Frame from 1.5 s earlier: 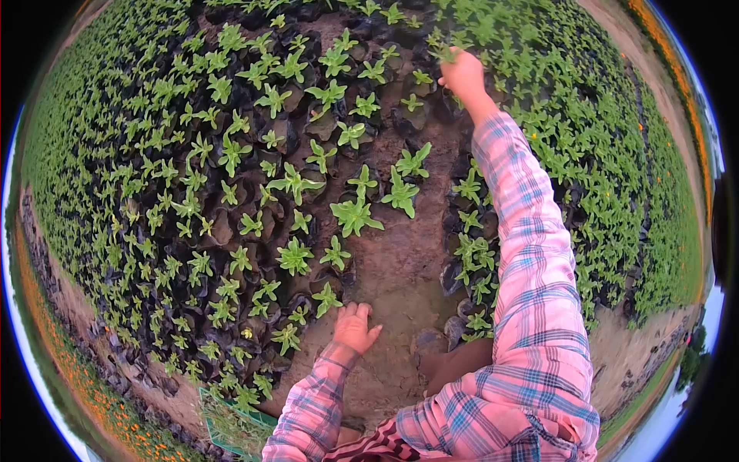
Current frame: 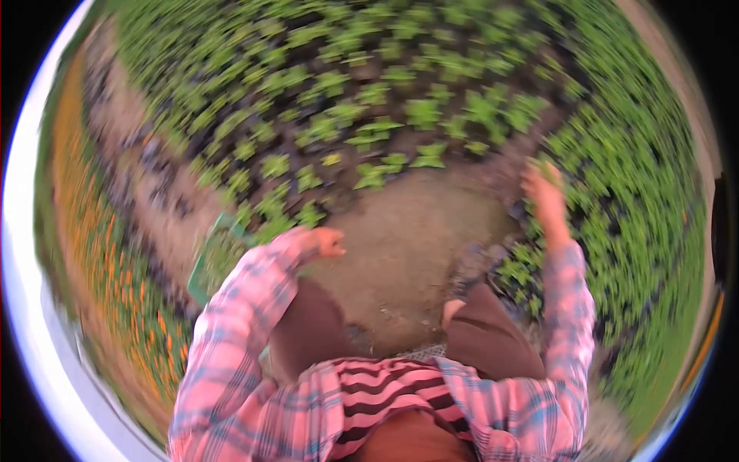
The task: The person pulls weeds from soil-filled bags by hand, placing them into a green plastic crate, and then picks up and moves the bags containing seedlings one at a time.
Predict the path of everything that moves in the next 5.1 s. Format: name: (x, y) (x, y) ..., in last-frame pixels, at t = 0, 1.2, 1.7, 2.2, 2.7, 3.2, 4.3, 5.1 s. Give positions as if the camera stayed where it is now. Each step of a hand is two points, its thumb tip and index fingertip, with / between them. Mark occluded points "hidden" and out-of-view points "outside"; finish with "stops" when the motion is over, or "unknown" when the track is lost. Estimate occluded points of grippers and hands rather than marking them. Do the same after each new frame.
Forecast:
gray plastic crate: hidden (487, 402) (486, 415) (512, 435) (512, 435) hidden hidden hidden
small green weed: (547, 173) (506, 360) (506, 360) (506, 360) hidden hidden hidden hidden
soil bag with tiny seedling: hidden (493, 309) (493, 309) (493, 309) (494, 282) (471, 247) (435, 186) (435, 186)
left hand: (342, 255)/(334, 247) (330, 268)/(314, 242) (341, 274)/(323, 244) (336, 273)/(311, 250) stops
right hand: (531, 171)/(529, 165) (450, 372)/(451, 367) (463, 386)/(473, 385) (494, 312)/(502, 306) (501, 292)/(501, 288) (485, 250)/(489, 243) (505, 195)/(521, 190) (448, 241)/(453, 239)

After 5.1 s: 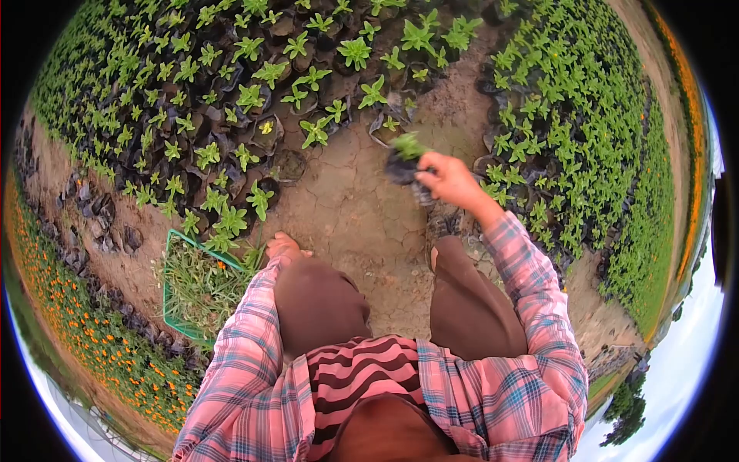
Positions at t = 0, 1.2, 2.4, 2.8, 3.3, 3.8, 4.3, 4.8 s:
tuft of grassy weeds: (254, 256) (254, 256) (254, 256) (254, 256) (254, 256) (280, 286) (304, 291) (227, 331)
black seedling bag: (404, 159) (348, 153) stops
black seedling bag: hidden (445, 131) (301, 213) stops
black seedling bag: hidden hidden hidden (471, 191) (467, 186) (459, 187) (336, 253) (246, 281)
left hand: (309, 254)/(277, 239) (311, 252)/(280, 239) (308, 249)/(286, 238) (313, 250)/(286, 238) (284, 273)/(261, 273) (289, 315)/(281, 312) (304, 306)/(299, 294) (242, 331)/(226, 335)
right hand: (419, 178)/(424, 174) (443, 154)/(449, 155) (398, 144)/(398, 140) (469, 187)/(478, 180) (472, 166)/(481, 164) (461, 185)/(465, 183) (354, 235)/(356, 234) (274, 255)/(270, 252)

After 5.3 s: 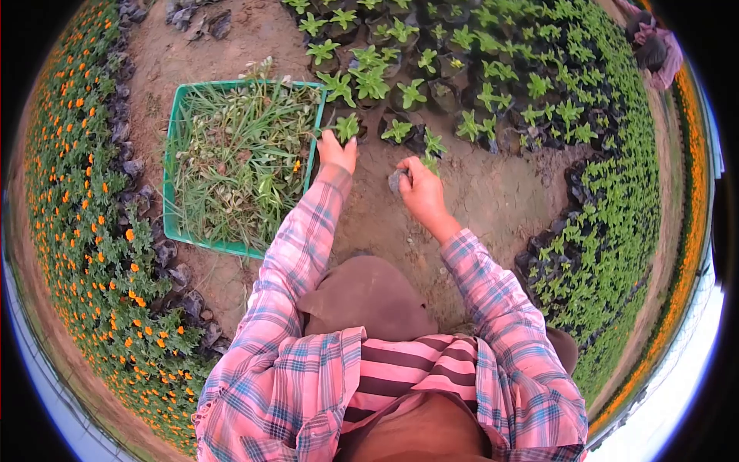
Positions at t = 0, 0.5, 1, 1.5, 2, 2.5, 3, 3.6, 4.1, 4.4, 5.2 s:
black seedling bag: (345, 127) (361, 120) (361, 120) (361, 120) (361, 120) (361, 120) (361, 120) (361, 120) hidden hidden hidden
black seedling bag: (410, 176) (381, 169) (376, 169) (374, 169) (372, 172) (367, 154) (367, 154) (367, 154) hidden hidden hidden
black seedling bag: hidden hidden hidden (531, 251) (470, 182) (425, 157) (425, 157) (425, 157) hidden hidden hidden
black bag with leafy seedling: hidden hidden hidden hidden hidden hidden (568, 230) (476, 164) (493, 176) stops
black seedling bag: hidden hidden hidden hidden hidden hidden hidden hidden (584, 223) (574, 216) (527, 179)
left hand: (346, 140)/(333, 131) (354, 146)/(349, 151) (360, 166)/(361, 157) (360, 163)/(366, 156) (362, 178)/(367, 162) (365, 181)/(357, 176) (423, 227)/(426, 210) (423, 228)/(424, 208) (467, 228)/(463, 211) (470, 226)/(463, 193) (469, 227)/(462, 190)
right hand: (405, 177)/(404, 166) (404, 174)/(404, 165) (449, 163)/(452, 156) (528, 253)/(534, 257) (480, 201)/(485, 199) (505, 211)/(509, 205) (553, 225)/(554, 233) (491, 187)/(491, 183) (569, 239)/(578, 230) (567, 223)/(570, 221) (574, 197)/(578, 200)

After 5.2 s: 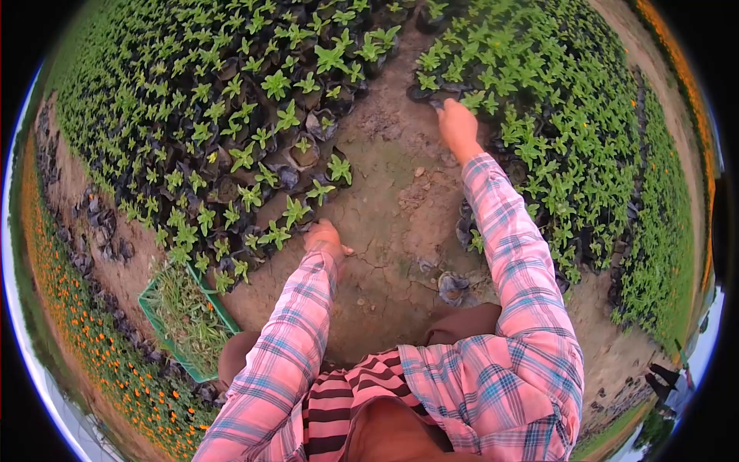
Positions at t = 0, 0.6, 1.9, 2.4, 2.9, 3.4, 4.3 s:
black seedling bag: (445, 99) hidden (357, 148) stops
black seedling bag: hidden hidden (459, 76) (396, 76) (397, 85) stops
black seedling bag: hidden hidden hidden (444, 49) (438, 52) (418, 49) (411, 58)
right hand: (437, 110)/(447, 107) (437, 106)/(436, 103) (465, 77)/(470, 74) (410, 79)/(414, 79) (449, 54)/(449, 49) (431, 47)/(432, 44) (459, 64)/(461, 62)

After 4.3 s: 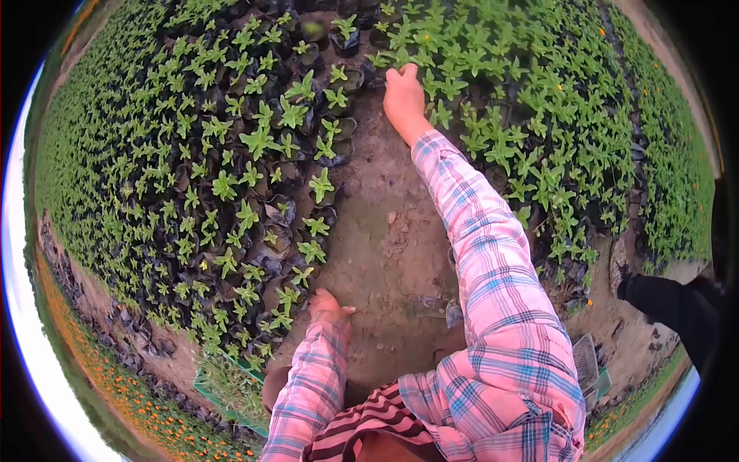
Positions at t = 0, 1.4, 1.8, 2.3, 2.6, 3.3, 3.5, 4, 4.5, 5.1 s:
black bag with broad-leaved seedling: (390, 64) (349, 58) (328, 306) (302, 340) (308, 350) (302, 352) (304, 354) (295, 350) (288, 361) (288, 361)
black bag with small seedling: hidden hidden hidden hidden hidden (465, 217) (387, 268) (333, 323) stops
black bag with leafy seedling: hidden hidden hidden hidden hidden hidden hidden hidden (491, 236) (324, 299)
left hand: (352, 311)/(321, 295) (276, 344)/(262, 338) (311, 378)/(317, 378) (283, 366)/(287, 359) (277, 367)/(284, 359) (303, 357)/(311, 350) (301, 356)/(308, 348) (303, 351)/(309, 340) (320, 357)/(334, 349) (313, 337)/(320, 327)
right hand: (390, 83)/(392, 81) (347, 83)/(364, 81) (319, 333)/(323, 331) (308, 375)/(302, 372) (346, 342)/(338, 335) (447, 238)/(455, 238) (387, 295)/(394, 294) (342, 330)/(337, 325) (473, 239)/(482, 234) (344, 310)/(336, 307)

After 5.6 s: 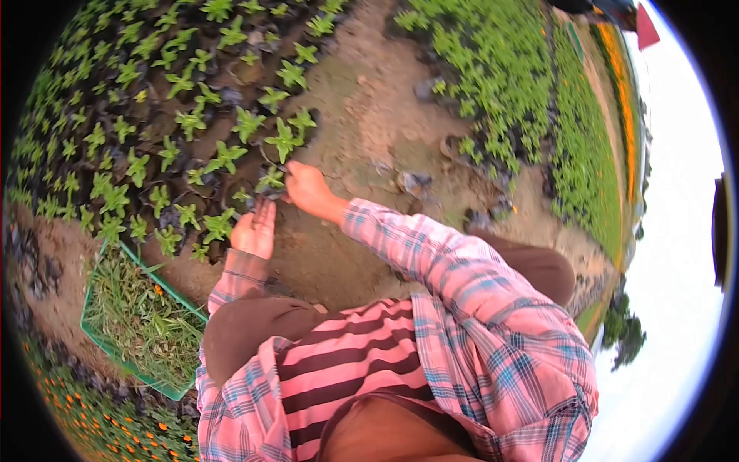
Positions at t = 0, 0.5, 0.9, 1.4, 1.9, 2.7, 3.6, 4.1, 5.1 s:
black bag with small seedling: (431, 89) (431, 89) (431, 89) (431, 89) (423, 82) (348, 68) stops
black bag with leafy seedling: hidden hidden hidden (405, 22) (405, 22) (405, 22) (370, 32) (350, 49) (350, 49)
black seedling bag: hidden hidden hidden hidden hidden hidden hidden (408, 3) (376, 7)
left hand: (250, 210)/(258, 199) (291, 215)/(302, 214) (303, 210)/(308, 204) (204, 162)/(227, 140) (209, 143)/(202, 130) (308, 213)/(290, 212) (330, 229)/(312, 225) (329, 227)/(308, 230) (313, 256)/(297, 251)
right hand: (290, 177)/(286, 176) (395, 202)/(398, 190) (418, 109)/(420, 106) (469, 104)/(464, 96) (430, 93)/(429, 88) (416, 16)/(416, 10) (390, 19)/(394, 14) (404, 7)/(409, 5) outside

